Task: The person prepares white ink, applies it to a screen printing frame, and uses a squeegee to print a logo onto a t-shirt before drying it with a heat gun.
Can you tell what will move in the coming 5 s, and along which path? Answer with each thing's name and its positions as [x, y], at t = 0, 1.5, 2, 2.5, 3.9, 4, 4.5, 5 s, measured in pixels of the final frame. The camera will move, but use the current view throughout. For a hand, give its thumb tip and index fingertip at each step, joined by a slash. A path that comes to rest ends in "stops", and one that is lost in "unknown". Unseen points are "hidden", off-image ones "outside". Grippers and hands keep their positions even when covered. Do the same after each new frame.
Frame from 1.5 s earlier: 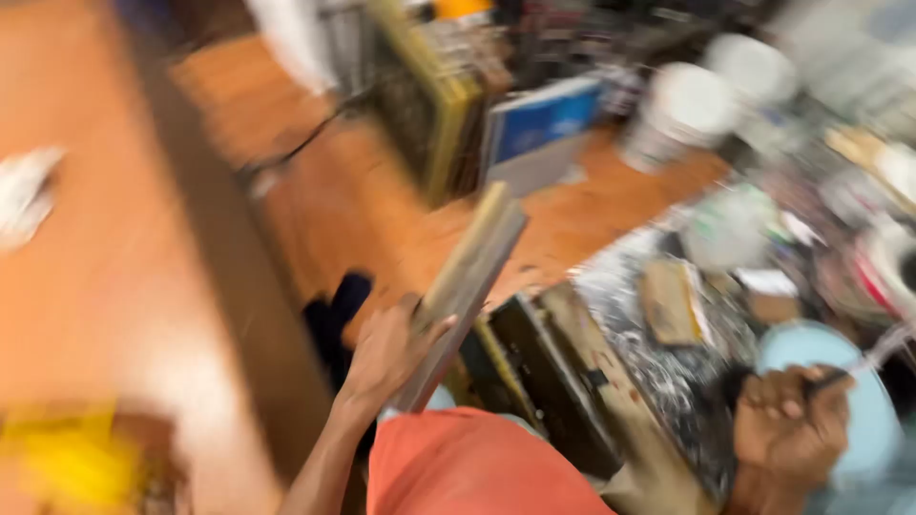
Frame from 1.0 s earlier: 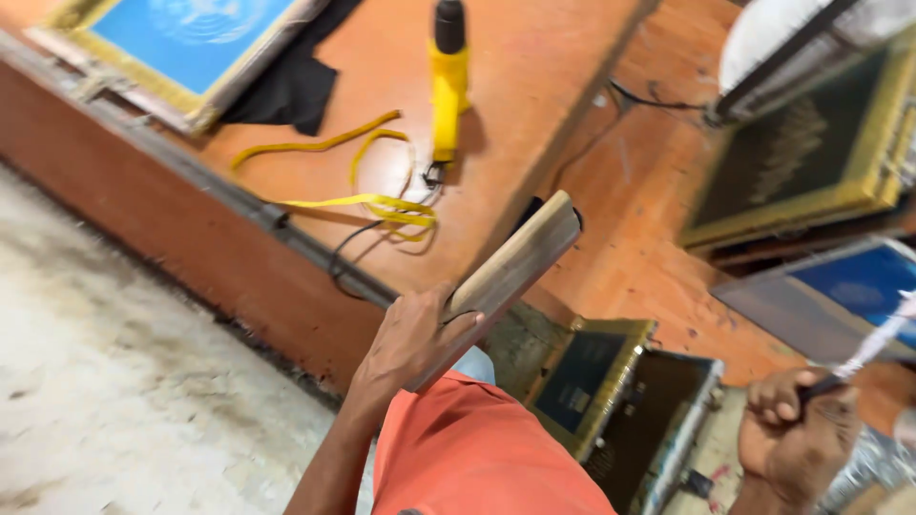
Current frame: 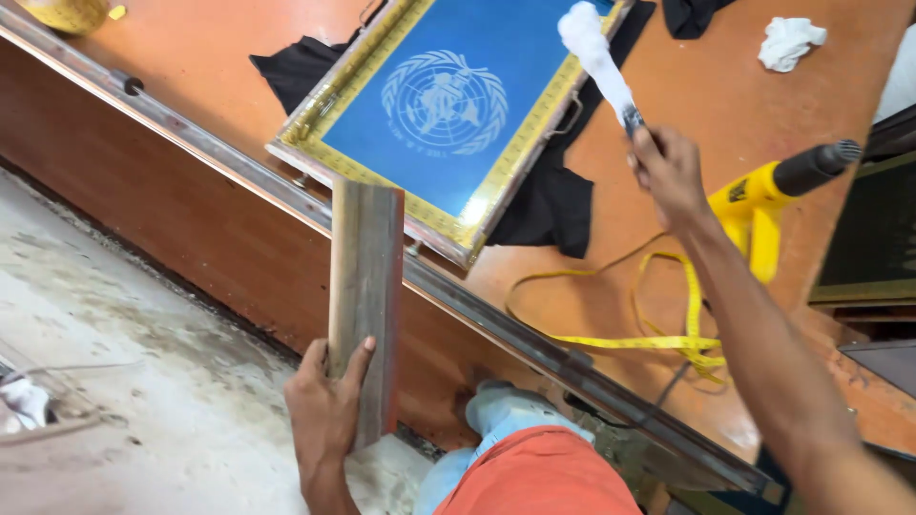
wooden squeegee: [365, 308] [208, 200] [224, 189] [224, 179] [214, 153] [218, 146] [257, 127] [364, 126]
ink spatula with dark handle: [615, 92] [517, 84] [516, 102] [522, 69] [504, 133] [504, 126] [483, 112] [536, 269]
left hand: [370, 342]/[348, 360] [199, 222]/[188, 226] [218, 211]/[201, 214] [216, 201]/[197, 205] [202, 167]/[188, 178] [206, 163]/[190, 175] [243, 144]/[230, 154] [335, 141]/[321, 139]
right hand: [638, 132]/[630, 146] [519, 134]/[522, 137] [516, 147]/[516, 150] [536, 86]/[537, 104] [504, 159]/[490, 168] [500, 154]/[488, 162] [476, 145]/[483, 154] [491, 289]/[519, 299]

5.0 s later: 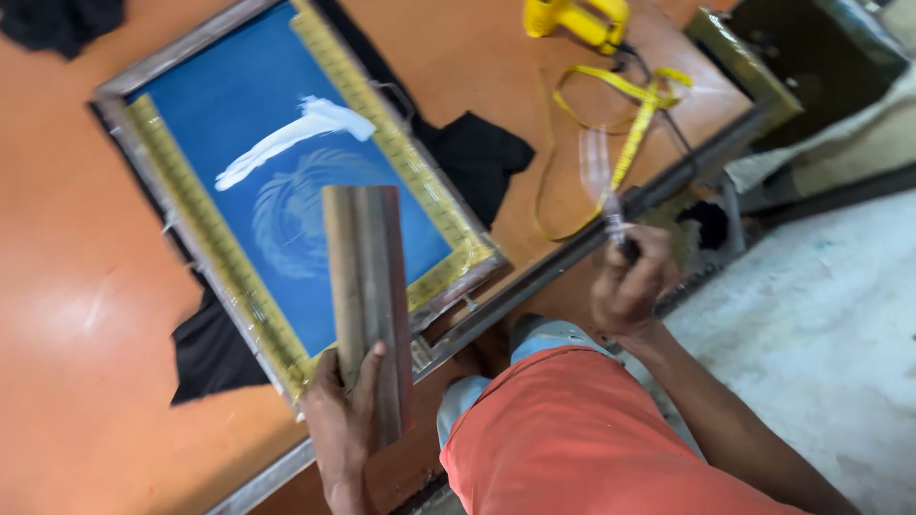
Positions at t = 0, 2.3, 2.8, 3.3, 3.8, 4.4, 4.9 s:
wooden squeegee: [366, 312] outside outside [741, 68] [679, 164] [606, 264] [412, 498]
left hand: [378, 348]/[359, 363] [841, 20]/[827, 7] outside [756, 110]/[737, 115] [684, 229]/[658, 226] [629, 301]/[594, 292] outside/[433, 477]
right hand: [612, 252]/[627, 231] outside outside outside/[749, 21] [738, 69]/[704, 85] [639, 244]/[623, 237] [538, 364]/[527, 369]

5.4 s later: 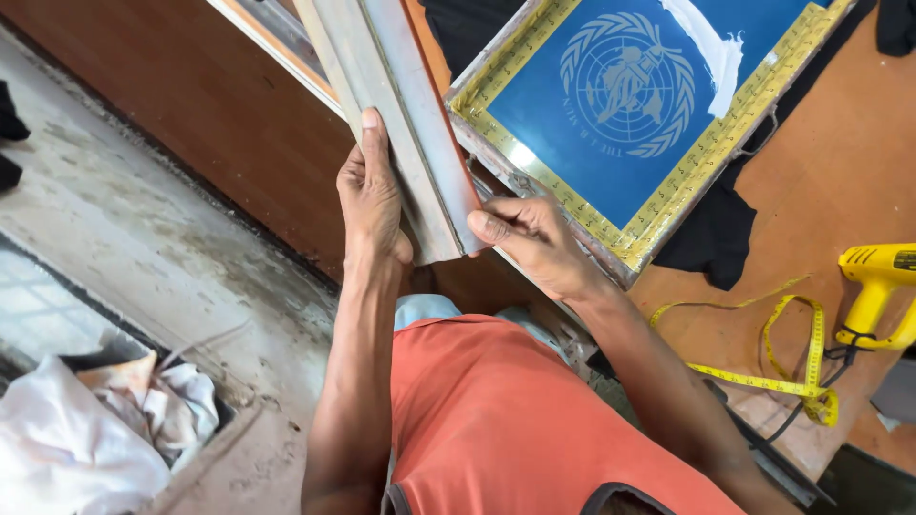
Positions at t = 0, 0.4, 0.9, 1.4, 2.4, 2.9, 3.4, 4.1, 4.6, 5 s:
wooden squeegee: [401, 122] [347, 74] [310, 50] [326, 36] [611, 165] outside [705, 5] [712, 1] [699, 13] [703, 15]
left hand: [367, 115]/[403, 137] [308, 62]/[355, 86] [296, 73]/[340, 98] [315, 67]/[355, 92] [588, 153]/[595, 129] outside outside outside outside outside
right hand: [476, 222]/[461, 230] [470, 233]/[449, 235] [483, 184]/[469, 204] [497, 172]/[480, 178] [670, 224]/[684, 195] [770, 63]/[770, 49] [755, 72]/[750, 57] [755, 64]/[752, 53] [738, 73]/[744, 58] [746, 78]/[747, 64]

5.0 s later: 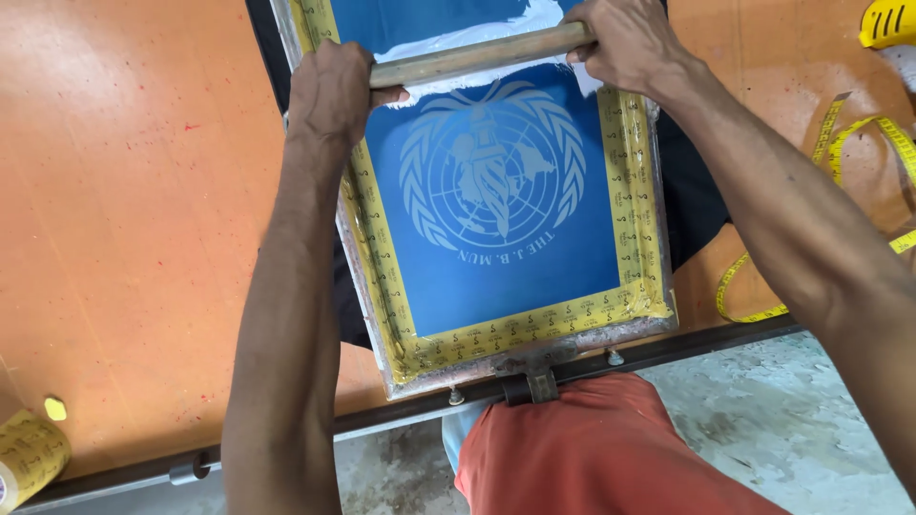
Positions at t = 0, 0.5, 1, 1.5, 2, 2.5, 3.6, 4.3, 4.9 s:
wooden squeegee: [478, 57] [473, 19] [480, 16] [475, 16] [481, 43] [478, 56] [471, 15] [473, 15] [483, 77]
left hand: [402, 98]/[369, 74] [401, 64]/[371, 41] [401, 70]/[365, 49] [399, 69]/[357, 46] [406, 100]/[366, 67] [413, 111]/[371, 78] [399, 63]/[372, 42] [401, 58]/[362, 38] [412, 114]/[385, 85]
right hand: [584, 45]/[569, 30] [571, 16]/[570, 5] [579, 24]/outside [568, 20]/outside [583, 45]/[578, 15] [589, 40]/[574, 22] [581, 2]/outside [581, 15]/outside [583, 77]/[579, 62]

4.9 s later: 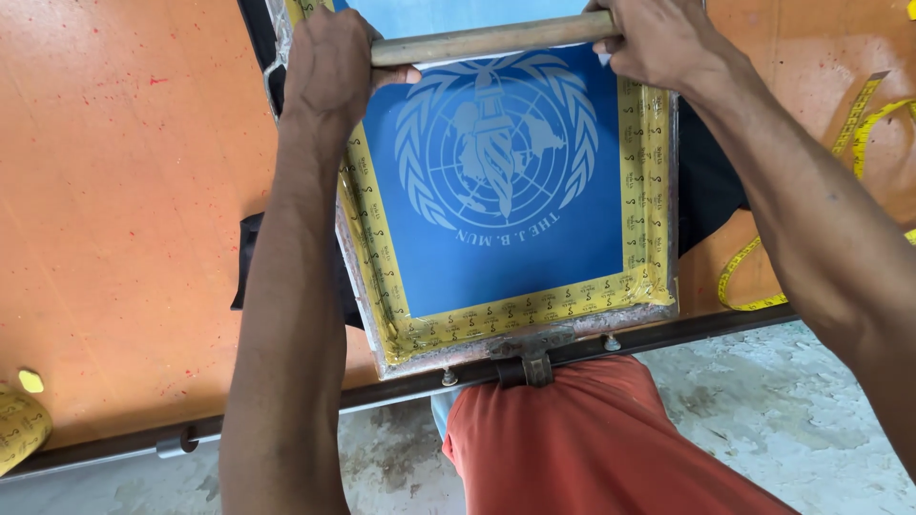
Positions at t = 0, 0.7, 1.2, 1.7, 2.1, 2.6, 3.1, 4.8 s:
wooden squeegee: [494, 40] [501, 133] [512, 185] [525, 235] [536, 273] [533, 248] [489, 60] [473, 59]
left hand: [412, 81]/[382, 45] [443, 168]/[395, 158] [456, 224]/[408, 203] [439, 274]/[422, 242] [430, 288]/[433, 268] [422, 270]/[423, 267] [411, 98]/[376, 57] [429, 100]/[377, 54]
right hand: [605, 45]/[601, 27] [625, 120]/[601, 97] [626, 171]/[601, 144] [634, 231]/[609, 196] [639, 275]/[613, 234] [652, 241]/[619, 213] [619, 52]/[602, 25] [586, 47]/[590, 56]

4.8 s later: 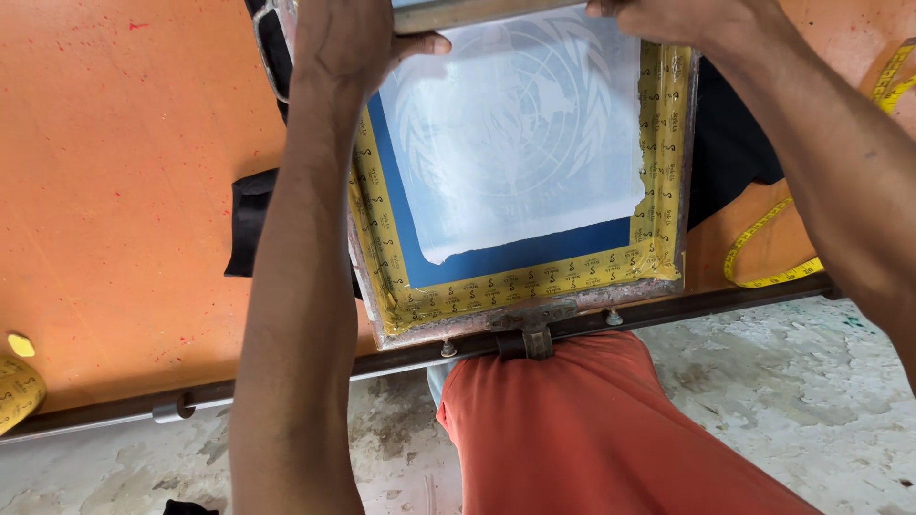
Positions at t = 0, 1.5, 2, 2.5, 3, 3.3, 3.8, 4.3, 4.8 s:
wooden squeegee: [487, 9] [527, 146] [533, 185] [542, 221] [549, 252] [551, 267] outside outside outside
left hand: [438, 53]/outside [477, 191]/[412, 182] [479, 224]/[425, 206] [481, 260]/[439, 236] [470, 276]/[448, 254] [462, 278]/[453, 273] [451, 34]/[387, 13] [432, 45]/outside outside
right hand: [609, 0]/[613, 11] [633, 130]/[606, 101] [635, 170]/[605, 139] [631, 215]/[611, 180] [643, 251]/[616, 211] [650, 263]/[622, 225] outside outside outside

